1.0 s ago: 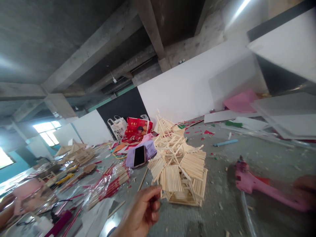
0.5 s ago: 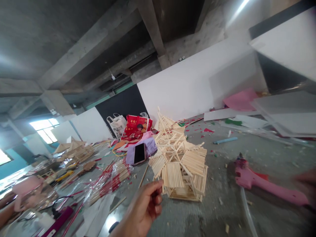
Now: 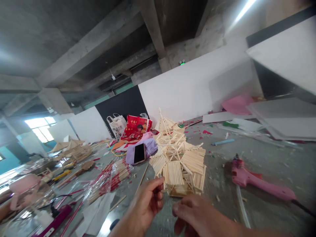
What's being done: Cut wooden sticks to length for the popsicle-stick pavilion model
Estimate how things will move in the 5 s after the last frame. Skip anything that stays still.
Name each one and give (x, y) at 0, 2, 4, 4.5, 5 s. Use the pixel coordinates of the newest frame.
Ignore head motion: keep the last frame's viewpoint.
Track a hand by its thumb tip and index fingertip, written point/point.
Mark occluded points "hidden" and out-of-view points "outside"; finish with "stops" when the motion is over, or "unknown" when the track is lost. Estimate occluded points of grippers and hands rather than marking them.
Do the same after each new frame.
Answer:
short wooden stick: (164, 182) (166, 185) (169, 185) (160, 184) (112, 225)
left hand: (164, 178)/(161, 184) (164, 183)/(163, 194) (165, 183)/(165, 195) (160, 189)/(160, 194) (110, 235)/outside
right hand: (177, 210)/(175, 227) (161, 191)/(158, 200) (163, 193)/(156, 200) (168, 219)/(163, 233) outside

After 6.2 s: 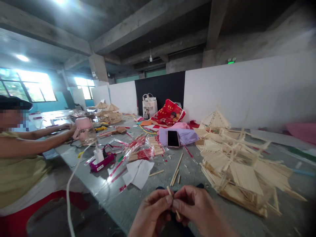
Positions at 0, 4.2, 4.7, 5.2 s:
short wooden stick: (173, 203) hidden (172, 182) (171, 185)
dark blue-handled cutters: (177, 216) (196, 213) (195, 208) (194, 204)
left hand: (173, 196)/(174, 199) (168, 188)/(170, 197) stops
right hand: (173, 199)/(173, 203) outside unknown

